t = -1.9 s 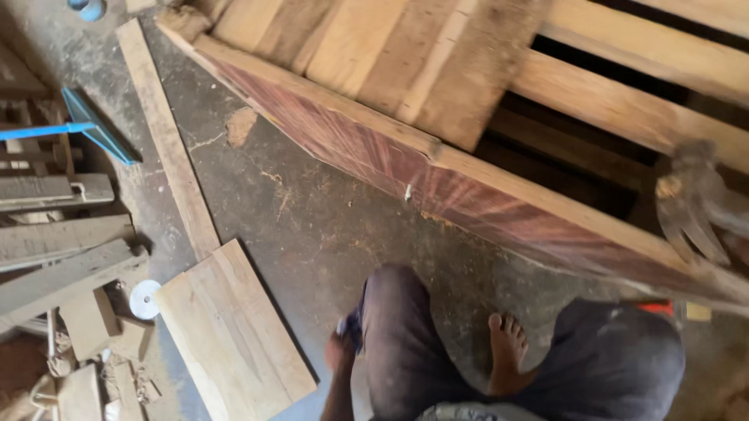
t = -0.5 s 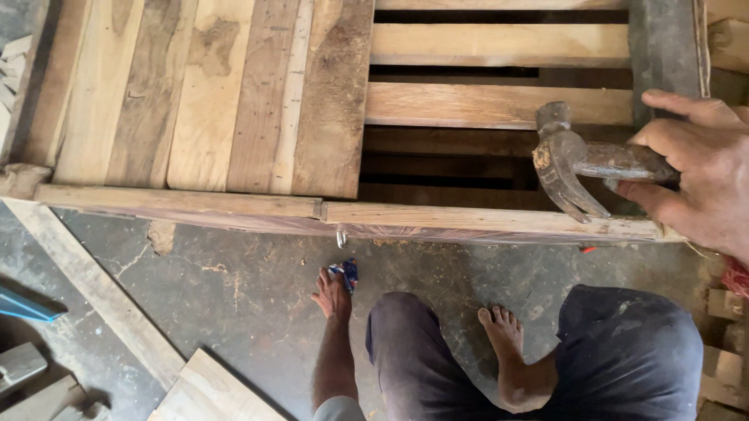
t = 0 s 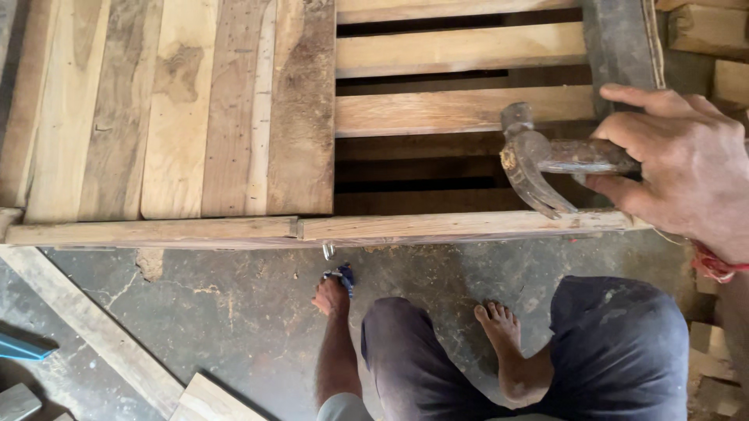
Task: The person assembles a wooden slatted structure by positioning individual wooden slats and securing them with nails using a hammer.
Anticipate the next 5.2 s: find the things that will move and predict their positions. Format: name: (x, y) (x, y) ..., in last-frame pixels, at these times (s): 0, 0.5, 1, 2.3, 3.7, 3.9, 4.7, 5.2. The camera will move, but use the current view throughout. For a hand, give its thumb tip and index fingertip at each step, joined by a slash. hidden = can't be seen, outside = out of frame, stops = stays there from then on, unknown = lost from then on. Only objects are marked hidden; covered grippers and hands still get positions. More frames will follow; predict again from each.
claw hammer with wooden handle: (582, 157) (581, 152) (584, 155) (525, 122) (599, 291) (646, 420) outside outside
blue and white plastic nail packet: (342, 278) (351, 269) (399, 340) stops
left hand: (342, 279)/(337, 277) (346, 276)/(345, 274) (304, 283)/(310, 280) (376, 311)/(364, 307) (464, 294)/(464, 275) outside/(477, 419) outside outside
right hand: (593, 184)/(611, 148) (599, 174)/(617, 145) (594, 176)/(616, 146) (553, 141)/(568, 88) (617, 308)/(617, 289) outside outside outside

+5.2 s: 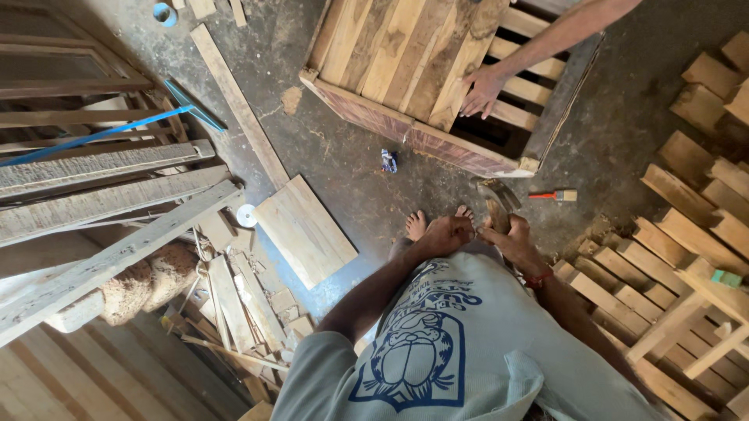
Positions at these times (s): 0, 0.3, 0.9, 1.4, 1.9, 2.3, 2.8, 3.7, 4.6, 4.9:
claw hammer with wooden handle: (499, 213) (493, 214) (505, 218) (548, 196) (592, 144) (562, 155) (562, 172) (547, 122) (493, 5) (499, 12)
left hand: (467, 237)/(470, 234) (467, 238)/(471, 233) (446, 221)/(454, 217) (445, 175)/(449, 168) (484, 104)/(484, 100) (486, 64)/(487, 63) outside (468, 24)/(466, 17) (466, 28)/(467, 14) (464, 30)/(466, 18)
right hand: (482, 228)/(487, 230) (481, 234)/(487, 231) (490, 233)/(496, 230) (538, 213)/(540, 205) (580, 159)/(583, 152) (549, 171)/(550, 162) (551, 186)/(554, 180) (535, 132)/(537, 123) (488, 26)/outside (490, 34)/(495, 14)

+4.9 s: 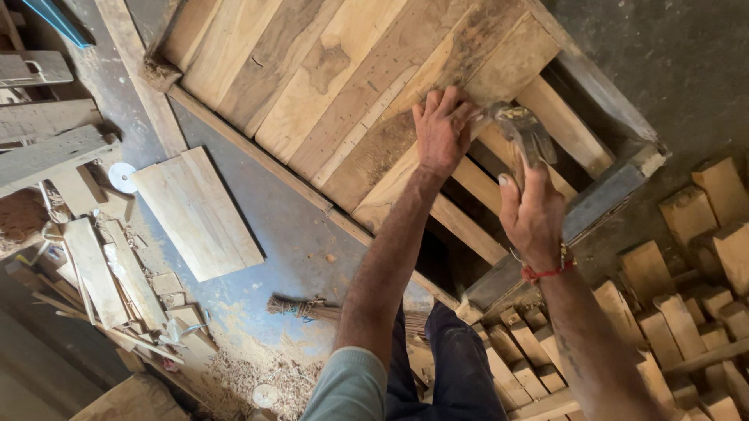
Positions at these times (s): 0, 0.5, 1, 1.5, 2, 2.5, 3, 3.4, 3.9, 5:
claw hammer with wooden handle: (523, 150) (515, 150) (552, 240) (568, 172) (525, 134) (531, 129) (548, 134) (538, 137) (545, 144) (544, 136)
left hand: (468, 124)/(477, 111) (474, 114)/(478, 111) (487, 151)/(470, 125) (492, 160)/(467, 148) (442, 146)/(461, 113) (440, 149)/(455, 117) (443, 146)/(459, 118) (441, 137)/(469, 115) (444, 126)/(463, 108) (443, 124)/(480, 104)
right hand: (501, 174)/(518, 150) (500, 173)/(514, 152) (531, 256)/(570, 207) (579, 230)/(581, 222) (554, 173)/(561, 176) (561, 171)/(567, 175) (569, 192)/(560, 187) (561, 188)/(556, 191) (570, 197)/(564, 199) (567, 191)/(569, 190)

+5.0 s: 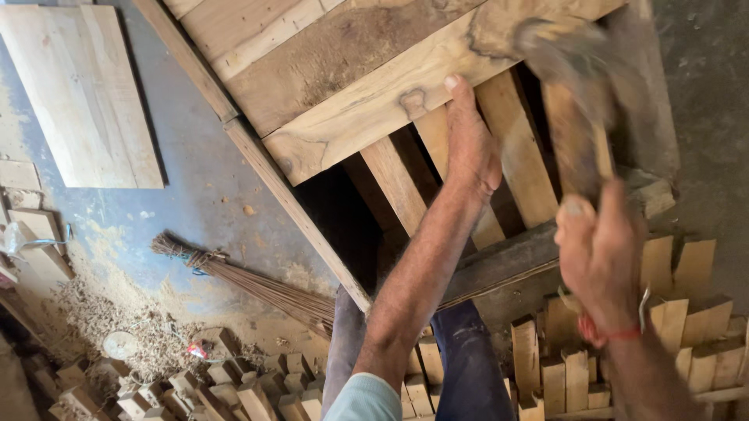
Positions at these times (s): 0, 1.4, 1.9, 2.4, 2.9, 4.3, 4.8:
claw hammer with wooden handle: (573, 123) (572, 134) (606, 128) (538, 84) (530, 94) (583, 158) hidden
left hand: (447, 76)/(496, 68) (452, 72)/(494, 69) (448, 69)/(493, 61) (451, 66)/(497, 54) (457, 75)/(509, 68) (272, 214)/(248, 200) (281, 128)/(269, 115)
right hand: (582, 201)/(581, 201) (550, 180)/(553, 191) (581, 204)/(570, 195) (562, 178)/(568, 188) (555, 167)/(567, 184) (553, 225)/(587, 217) unknown

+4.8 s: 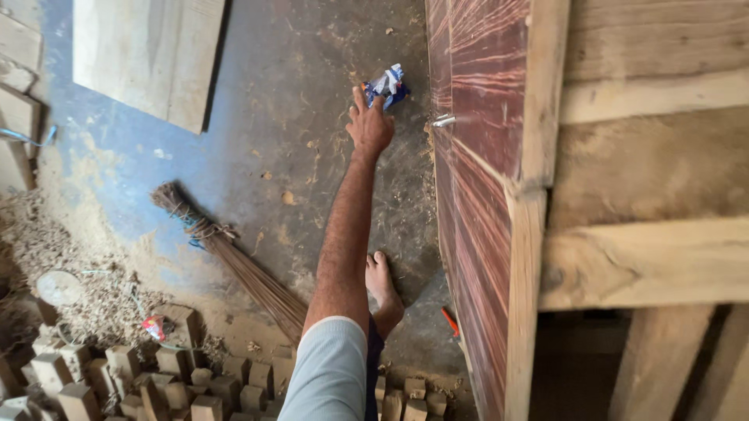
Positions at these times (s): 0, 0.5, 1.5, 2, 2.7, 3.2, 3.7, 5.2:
blue and white plastic nail packet: (387, 87) (356, 113) outside outside hidden hidden hidden hidden
left hand: (390, 121)/(383, 98) (356, 128)/(355, 136) outside outside outside outside outside outside

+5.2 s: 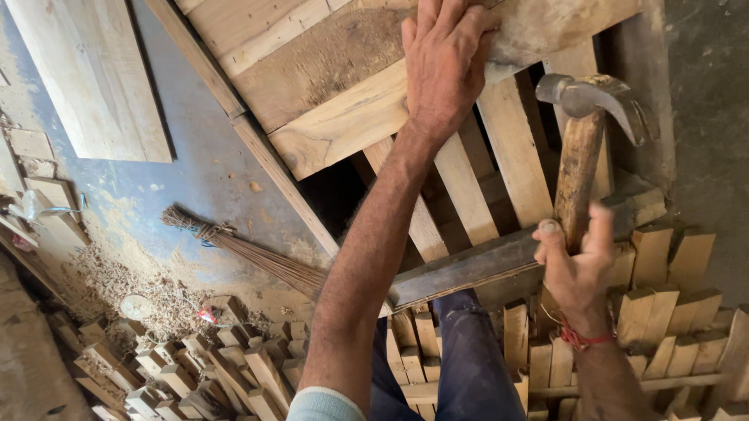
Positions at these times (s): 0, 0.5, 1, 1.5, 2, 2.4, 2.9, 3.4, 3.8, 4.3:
claw hammer with wooden handle: (580, 158) (554, 103) (556, 100) (586, 109) (610, 118) (569, 104) (614, 105) (647, 101) (657, 93) (538, 83)
left hand: (488, 31)/(492, 17) (475, 28)/outside (475, 33)/(478, 5) (480, 70)/(459, 27) (451, 97)/(493, 80) (447, 96)/(485, 82) (448, 90)/(486, 75) (446, 89)/(483, 73) (447, 84)/(484, 68) (452, 86)/(491, 68)
right hand: (548, 219)/(569, 200) (551, 174)/(574, 126) (555, 180)/(580, 136) (568, 193)/(603, 147) (592, 212)/(636, 162) (567, 189)/(595, 141) (587, 205)/(639, 153) (610, 183)/(668, 135) (608, 172)/(663, 119) (560, 156)/(586, 100)

